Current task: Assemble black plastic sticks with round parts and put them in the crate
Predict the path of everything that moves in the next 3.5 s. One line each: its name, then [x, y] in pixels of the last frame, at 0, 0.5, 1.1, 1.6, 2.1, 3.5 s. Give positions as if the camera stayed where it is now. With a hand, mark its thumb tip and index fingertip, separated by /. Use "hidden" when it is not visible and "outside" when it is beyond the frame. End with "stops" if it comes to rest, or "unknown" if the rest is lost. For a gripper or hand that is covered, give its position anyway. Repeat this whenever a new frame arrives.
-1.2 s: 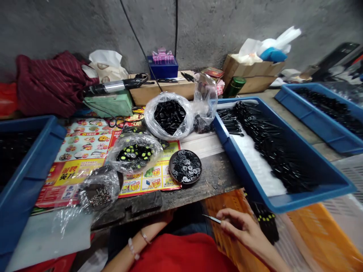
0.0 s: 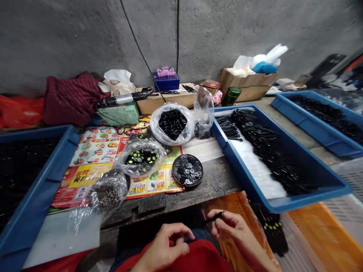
black plastic stick: [214, 218] [211, 216] [211, 223] [216, 217] [216, 216] [197, 213]
left hand: [187, 250]/[193, 243] [186, 224]/[187, 230] [165, 189]/[163, 208] [183, 175]/[186, 172] [184, 170]/[187, 170] [191, 202]/[193, 203]
right hand: [215, 219]/[208, 219] [208, 220]/[202, 220] [210, 213]/[208, 222] [215, 204]/[217, 215] [214, 205]/[217, 216] [200, 209]/[194, 208]

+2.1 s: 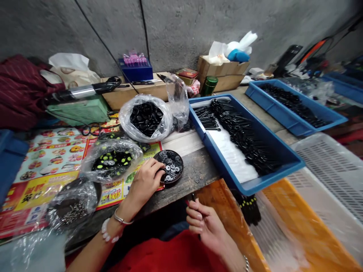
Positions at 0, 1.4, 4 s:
black plastic stick: [196, 211] [177, 212] hidden
left hand: [162, 170]/[166, 168] [169, 203]/[171, 204] outside
right hand: [194, 201]/[197, 211] [180, 208]/[175, 207] unknown

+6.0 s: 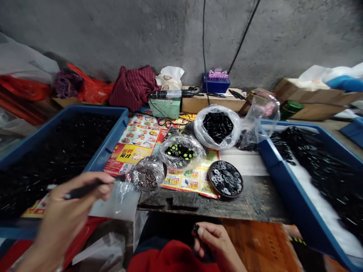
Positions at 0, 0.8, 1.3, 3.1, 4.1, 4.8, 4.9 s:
black plastic stick: [196, 233] [213, 225] [208, 223] hidden [213, 235] [207, 225] [207, 225]
black plastic stick: [91, 187] [197, 230] [198, 233] hidden [210, 235] [200, 225] [200, 225]
round black plastic cap: hidden hidden hidden hidden [206, 189] [203, 216] [204, 216]
left hand: [124, 190]/[124, 188] [188, 237]/[201, 233] [202, 236]/[195, 233] [221, 144]/[225, 142] [212, 192]/[206, 199] [206, 205]/[207, 212] [207, 205]/[207, 213]
right hand: [197, 227]/[193, 239] [212, 211]/[205, 216] [211, 218]/[203, 217] unknown

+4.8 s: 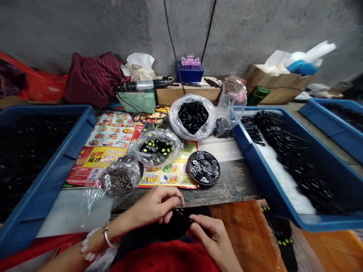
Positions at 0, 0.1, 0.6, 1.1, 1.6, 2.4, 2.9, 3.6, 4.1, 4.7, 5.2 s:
black plastic stick: [184, 221] [184, 220] [186, 221] [186, 224] [186, 224] [191, 224] [189, 232] [185, 237] [179, 230] [173, 222] [177, 220]
black plastic stick: [177, 222] [177, 222] [179, 222] [181, 226] [182, 226] [186, 220] [185, 227] [181, 233] [176, 227] [171, 221] [174, 222]
round black plastic cap: [179, 212] [180, 212] [182, 214] [187, 218] [188, 219] [192, 219] [188, 225] [185, 235] [180, 230] [175, 224] [179, 217]
left hand: [181, 200]/[184, 208] [183, 201]/[184, 209] [186, 203]/[186, 210] [188, 208]/[188, 215] [188, 207]/[189, 218] [191, 222]/[198, 222] [187, 229]/[191, 228] [184, 244]/[186, 243] [124, 189]/[132, 186] [119, 182]/[123, 182] [170, 218]/[175, 216]
right hand: [189, 223]/[186, 237] [190, 223]/[186, 235] [193, 224]/[189, 236] [194, 225]/[189, 233] [195, 226]/[188, 227] [193, 222]/[187, 237] [193, 228]/[188, 245] [187, 234]/[191, 260] unknown

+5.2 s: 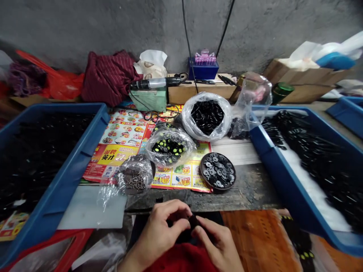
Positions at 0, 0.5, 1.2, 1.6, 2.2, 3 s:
black plastic stick: [192, 224] [195, 225] [193, 229] [193, 229] [193, 230] [193, 232]
round black plastic cap: [193, 221] [195, 221] [195, 229] [196, 230] [196, 231] [195, 233]
small metal screw: [189, 218] [193, 218] [194, 227] hidden hidden hidden
left hand: [184, 221]/[190, 221] [187, 224]/[191, 224] [195, 236]/[199, 226] [195, 233]/[197, 228] [194, 235]/[198, 230] [192, 237]/[199, 230]
right hand: [196, 228]/[188, 223] [201, 233]/[192, 221] [199, 238]/[190, 250] [197, 237]/[191, 252] [196, 240]/[191, 255] [196, 240]/[193, 256]

